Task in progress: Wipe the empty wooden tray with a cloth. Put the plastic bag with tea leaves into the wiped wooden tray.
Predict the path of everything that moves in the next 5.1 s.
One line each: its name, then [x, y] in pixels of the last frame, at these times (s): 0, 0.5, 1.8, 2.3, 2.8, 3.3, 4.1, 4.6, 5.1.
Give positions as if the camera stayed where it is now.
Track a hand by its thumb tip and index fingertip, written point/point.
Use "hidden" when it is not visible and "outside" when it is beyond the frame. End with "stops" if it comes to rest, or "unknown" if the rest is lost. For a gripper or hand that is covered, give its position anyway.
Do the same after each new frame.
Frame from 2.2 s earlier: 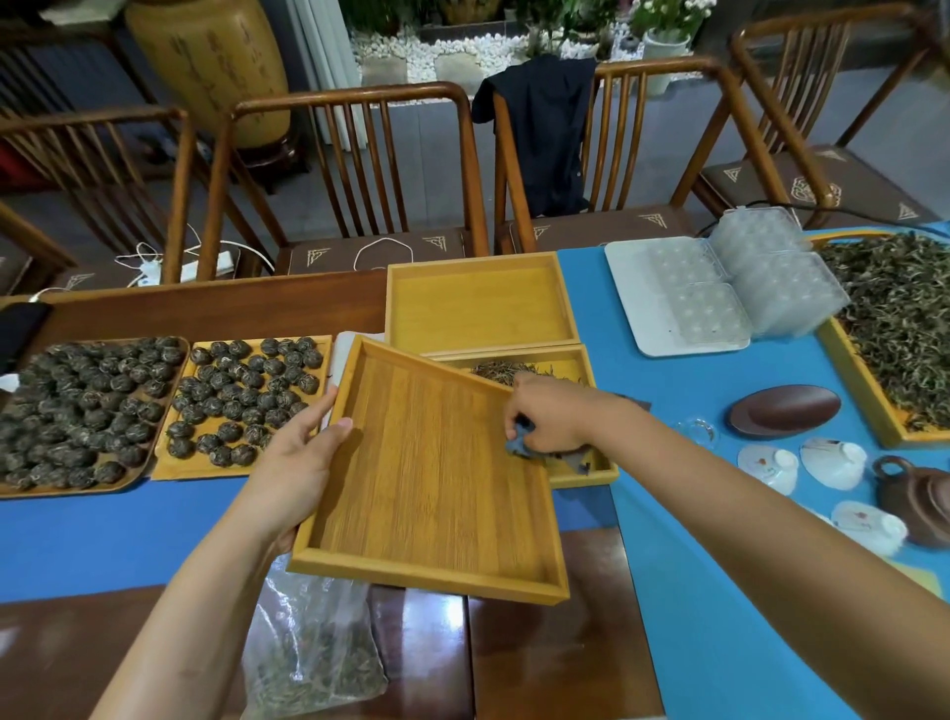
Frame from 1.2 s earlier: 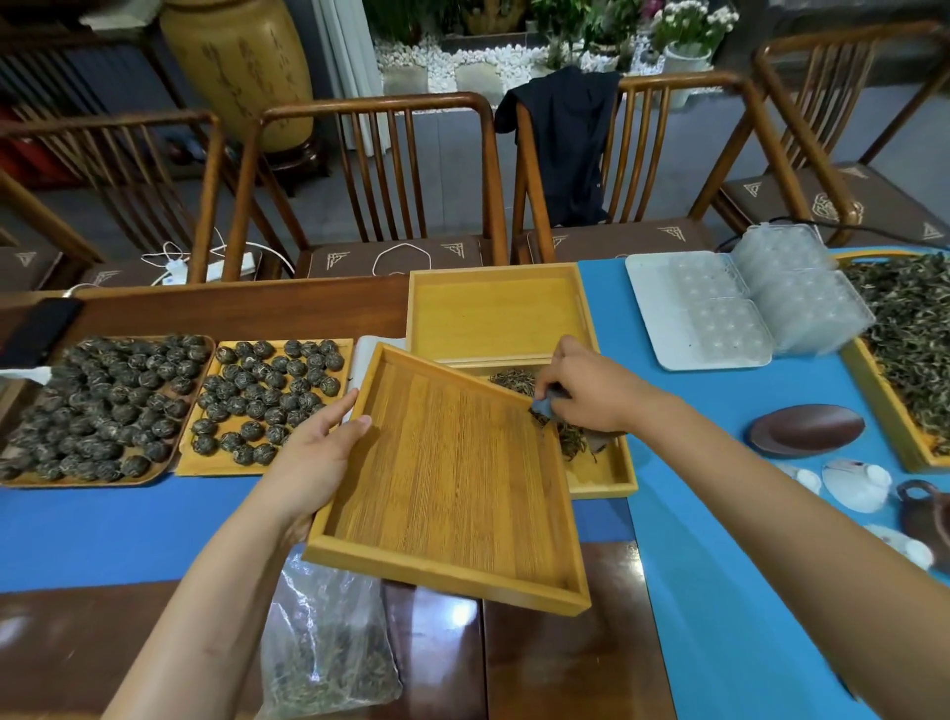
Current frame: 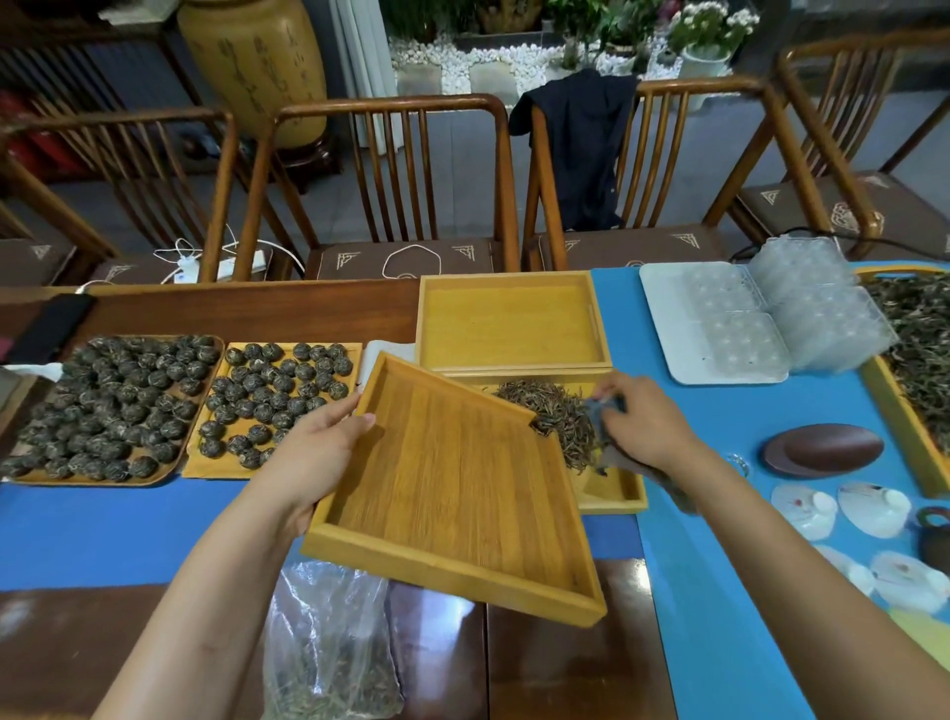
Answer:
square wooden tray with notched corner: [456, 490] [490, 486] [569, 663] [558, 652] [542, 640] stops
blue-gray cloth: [623, 442] [660, 554] outside outside [691, 687] [681, 679] [710, 601] [735, 621] [740, 620]
left hand: [368, 412]/[370, 391] [390, 426]/[388, 416] [465, 631]/[460, 585] [452, 629]/[446, 583] [437, 619]/[432, 586] [430, 618]/[429, 587] [433, 615]/[431, 584] [482, 618]/[457, 572] [718, 558]/[711, 507]
right hand: [602, 409]/[593, 405] [586, 441]/[581, 458] [676, 622]/[656, 653] [653, 608]/[661, 653] [629, 587]/[658, 636] [620, 591]/[655, 627] [702, 616]/[731, 564] [760, 615]/[775, 581] [757, 578]/[759, 576]

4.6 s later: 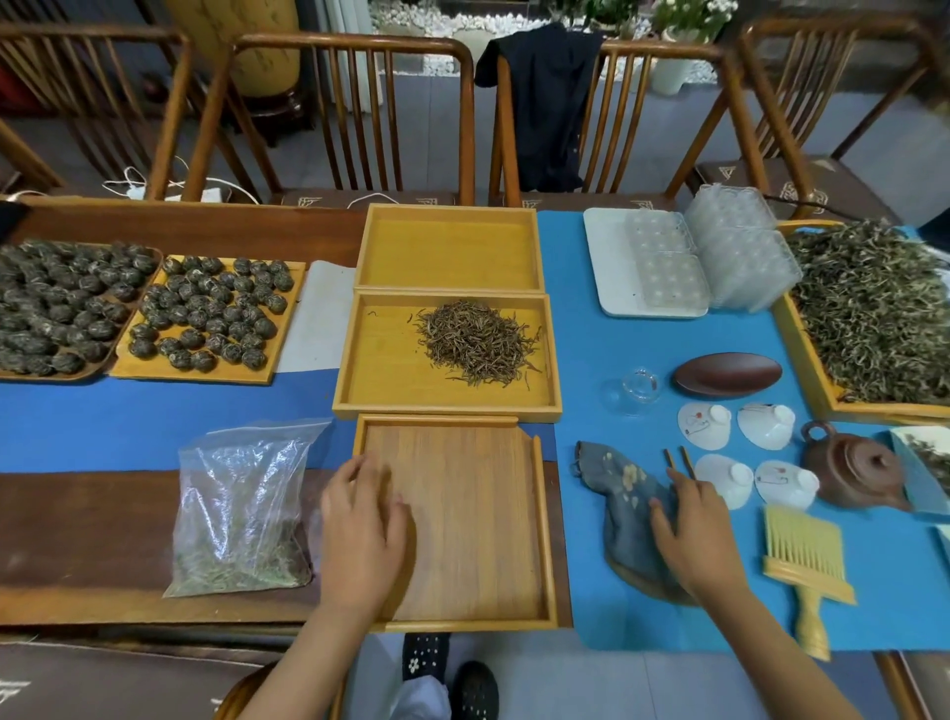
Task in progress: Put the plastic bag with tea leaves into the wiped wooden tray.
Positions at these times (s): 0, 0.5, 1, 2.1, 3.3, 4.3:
blue-gray cloth: [635, 517] [642, 519] [639, 547] [620, 527] [640, 505] [640, 505]
clear plastic zip bag: [243, 509] [243, 509] [243, 509] [243, 509] [243, 509] [247, 486]
left hand: [396, 494]/[377, 456] [625, 460]/[626, 420] [608, 489]/[601, 469] [602, 467]/[600, 449] [463, 445]/[459, 406] [190, 420]/[206, 453]
right hand: [656, 509]/[673, 482] [655, 473]/[657, 473] [657, 502]/[661, 509] [692, 484]/[683, 479] [577, 469]/[575, 449] [304, 416]/[289, 430]

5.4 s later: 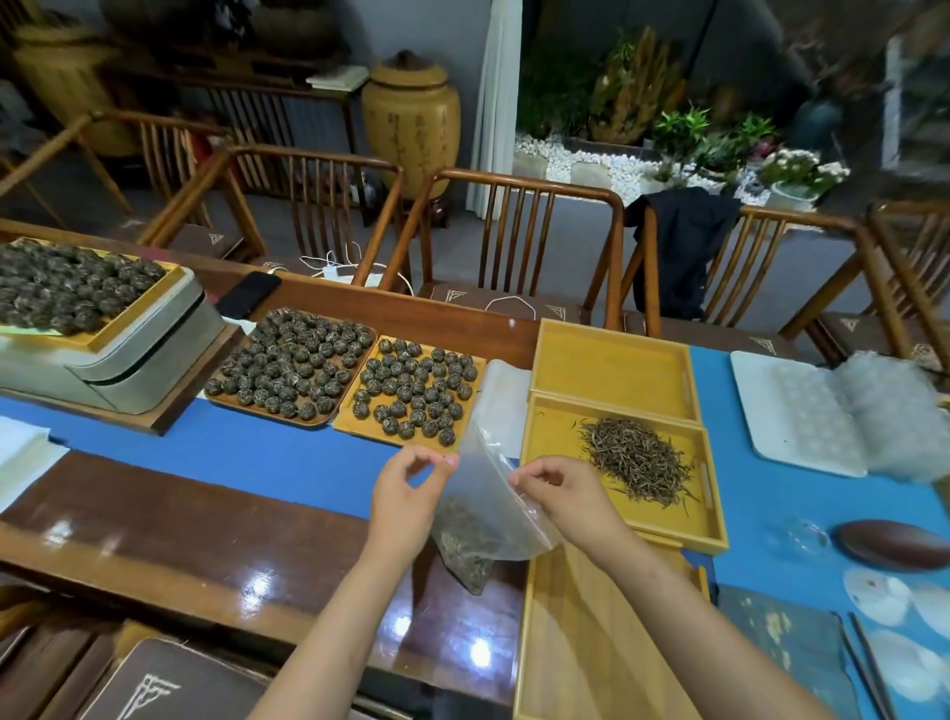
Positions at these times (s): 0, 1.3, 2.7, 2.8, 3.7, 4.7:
clear plastic zip bag: [482, 505] [476, 523] [489, 510] [490, 511] [501, 513] [619, 619]
batch of greenish tea leaves: [468, 546] [476, 565] [475, 573] [476, 571] [474, 568] [615, 701]
left hand: [454, 456]/[448, 472] [460, 476]/[471, 496] [534, 557]/[483, 408] [531, 542]/[481, 406] [493, 481]/[434, 399] [596, 678]/[572, 623]
right hand: [513, 476]/[507, 483] [487, 479]/[484, 488] [520, 480]/[516, 490] [526, 481]/[523, 492] [468, 548]/[473, 535] [610, 653]/[589, 643]

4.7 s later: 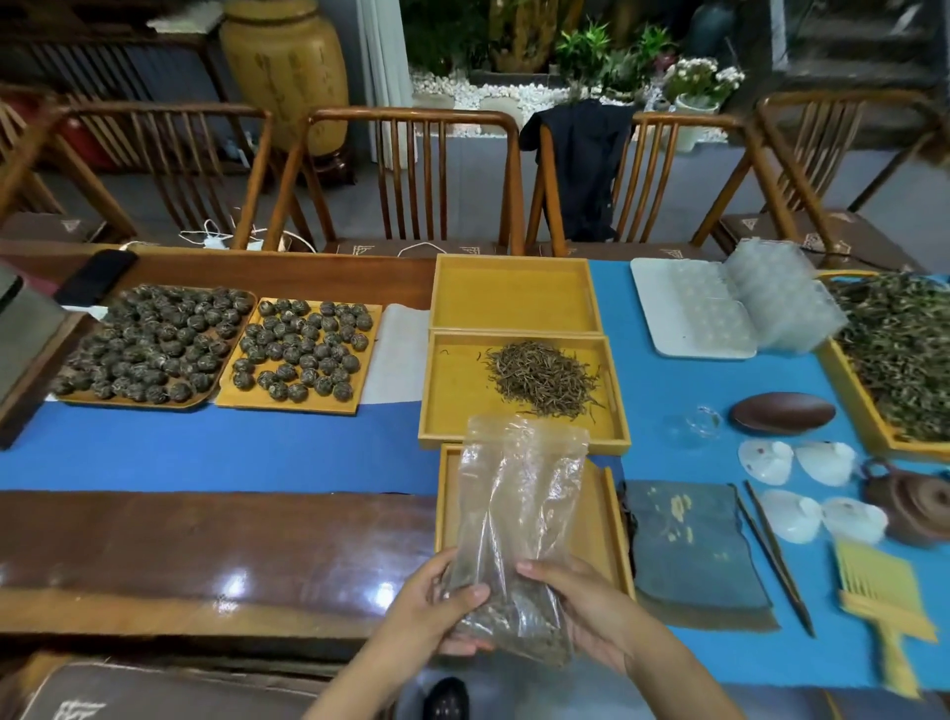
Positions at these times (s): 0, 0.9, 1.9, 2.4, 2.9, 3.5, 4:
clear plastic zip bag: [514, 537] [538, 597] [531, 553] [540, 557] [538, 563] [536, 588] [535, 591]
batch of greenish tea leaves: [517, 616] [549, 641] [535, 567] [545, 551] [531, 547] stops
left hand: [494, 599]/[477, 552] [528, 626]/[522, 632] [510, 563]/[509, 583] [513, 551]/[506, 568] [508, 562]/[508, 575] [496, 544]/[499, 587] [508, 559]/[505, 551]
right hand: [508, 572]/[496, 567] [562, 626]/[575, 625] [582, 579]/[581, 569] [595, 571]/[593, 553] [601, 539]/[588, 561] [570, 586]/[555, 578] [559, 571]/[546, 577]

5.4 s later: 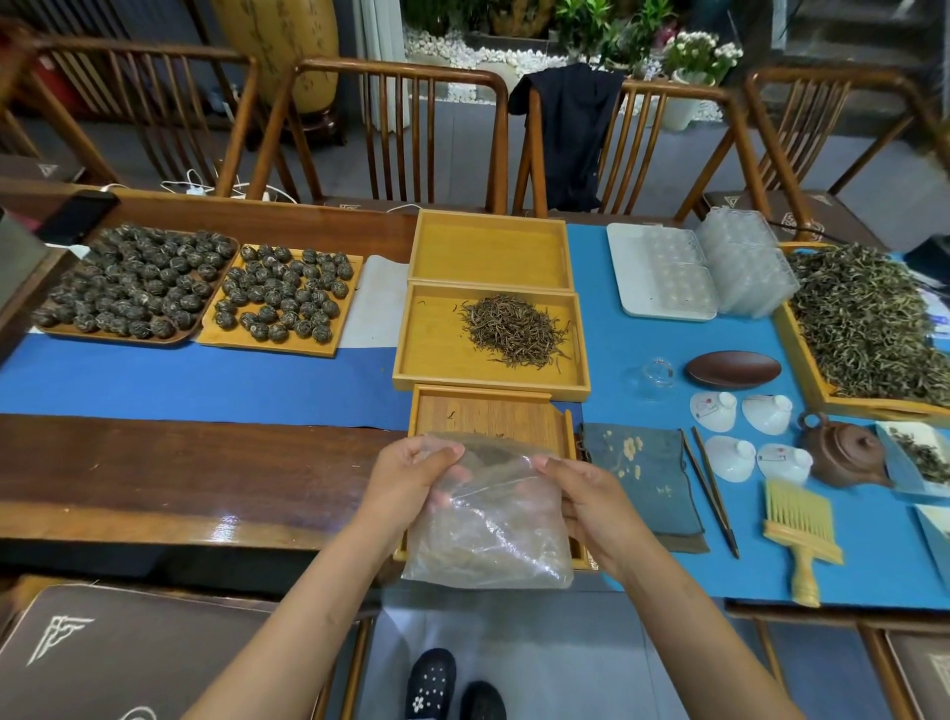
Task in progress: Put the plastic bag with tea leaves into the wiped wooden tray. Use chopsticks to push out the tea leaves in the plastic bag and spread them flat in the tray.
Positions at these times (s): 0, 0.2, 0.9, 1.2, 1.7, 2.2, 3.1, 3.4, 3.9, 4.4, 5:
clear plastic zip bag: [490, 514] [489, 517] [480, 534] [482, 534] [477, 522] [421, 480] [460, 518] [400, 451] [307, 437] stops
left hand: [461, 445]/[462, 457] [462, 445]/[466, 454] [443, 459]/[453, 477] [441, 463]/[449, 480] [441, 445]/[446, 456] [373, 447]/[381, 429] [418, 441]/[435, 460] [354, 403]/[363, 405] [250, 413]/[222, 387] [305, 455]/[293, 410] [359, 404]/[359, 364]
right hand: [534, 456]/[520, 467] [550, 436]/[520, 460] [549, 479]/[538, 476] [546, 475]/[538, 473] [544, 471]/[538, 471] [485, 444]/[486, 428] [530, 452]/[520, 460] [473, 421]/[461, 424] [355, 403]/[360, 391] [320, 470]/[326, 416] [499, 418]/[522, 388]

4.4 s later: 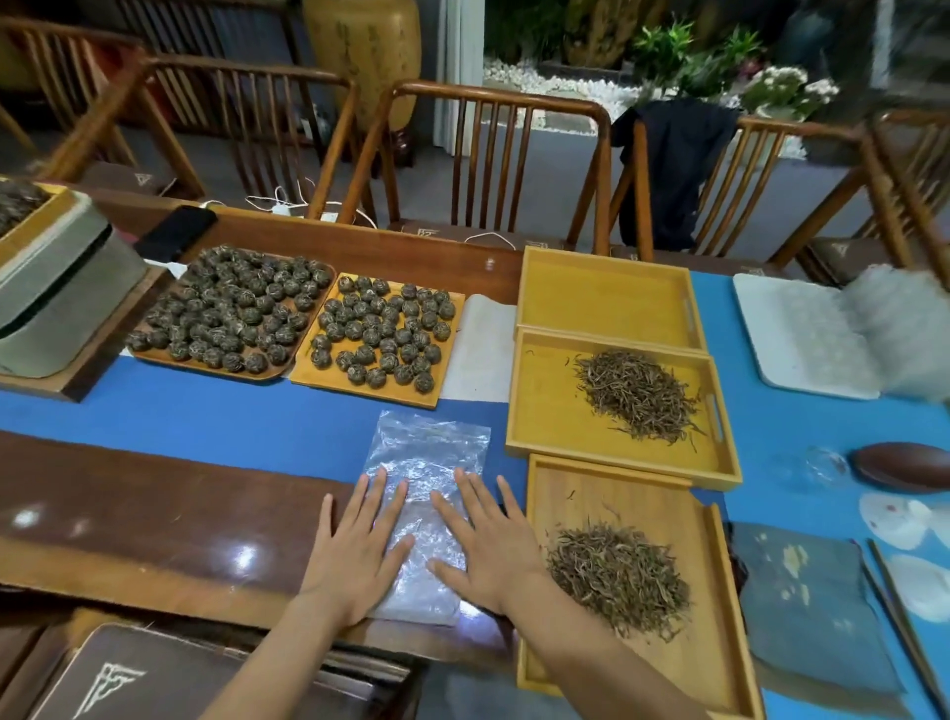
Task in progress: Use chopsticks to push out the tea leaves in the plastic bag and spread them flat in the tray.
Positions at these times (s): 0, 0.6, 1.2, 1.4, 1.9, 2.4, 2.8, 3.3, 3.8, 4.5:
batch of greenish tea leaves: [619, 579] [619, 579] [619, 579] [619, 579] [619, 579] [612, 563] [608, 562] [588, 560] stops
pair of wooden chopsticks: [904, 621] [904, 621] [911, 626] [903, 613] [692, 607] [670, 557] [629, 598] [624, 544] [622, 544] [624, 518]
left hand: [409, 532]/[396, 474] [494, 491]/[489, 437] [546, 526]/[540, 491] [550, 530]/[539, 489] [544, 524]/[540, 491] [531, 531]/[529, 497] stops
right hand: [428, 555]/[434, 486] [663, 527]/[683, 486] [911, 648]/[942, 660] [908, 627]/[922, 639] [717, 653]/[721, 635] [685, 589]/[688, 574] [649, 631]/[648, 610] [639, 568]/[640, 556] [640, 570]/[641, 559] [633, 542]/[636, 530]

